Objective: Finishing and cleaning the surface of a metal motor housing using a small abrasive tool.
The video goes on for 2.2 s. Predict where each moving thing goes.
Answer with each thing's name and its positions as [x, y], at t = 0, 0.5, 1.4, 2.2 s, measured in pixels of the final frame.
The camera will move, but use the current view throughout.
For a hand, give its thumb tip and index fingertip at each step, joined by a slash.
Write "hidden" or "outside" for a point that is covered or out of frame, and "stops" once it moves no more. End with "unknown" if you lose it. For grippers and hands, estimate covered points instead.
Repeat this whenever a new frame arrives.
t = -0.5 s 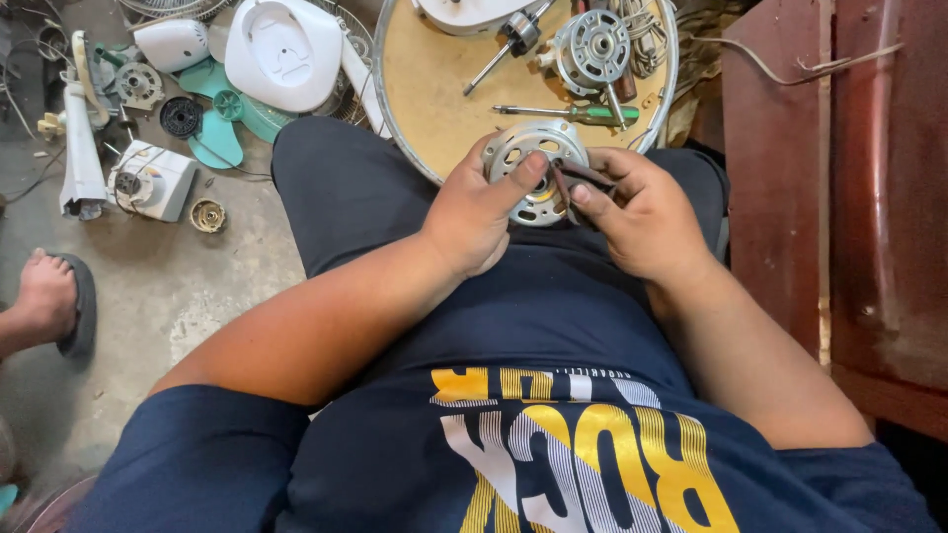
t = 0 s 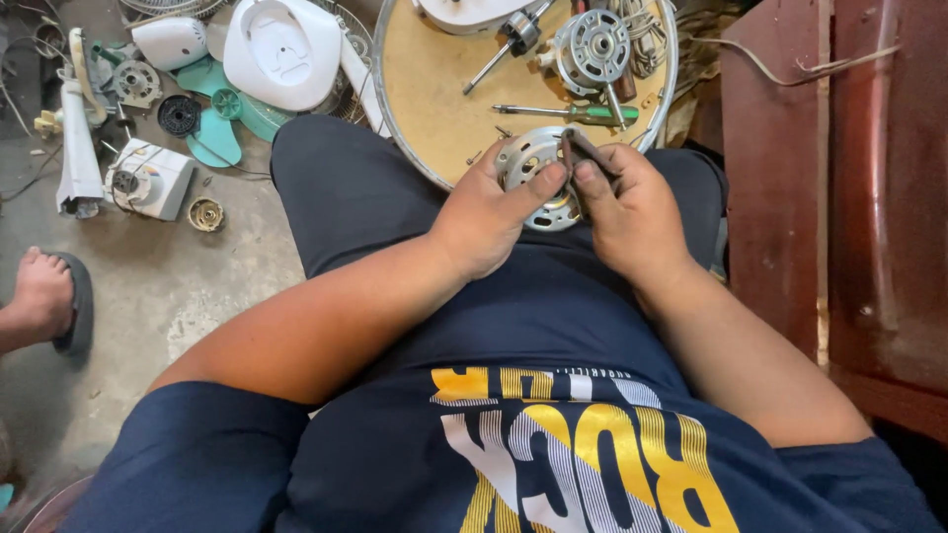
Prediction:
round silver metal motor housing: [544, 178] [556, 181] [572, 156] [555, 178]
folded dark brown sandpaper: [585, 157] [573, 170] [552, 192] [588, 147]
left hand: [562, 162]/[546, 139] [537, 126]/[555, 137] [544, 149]/[566, 153] [545, 146]/[573, 150]
right hand: [582, 170]/[570, 160] [546, 224]/[571, 172] [558, 192]/[587, 122] [572, 170]/[578, 145]

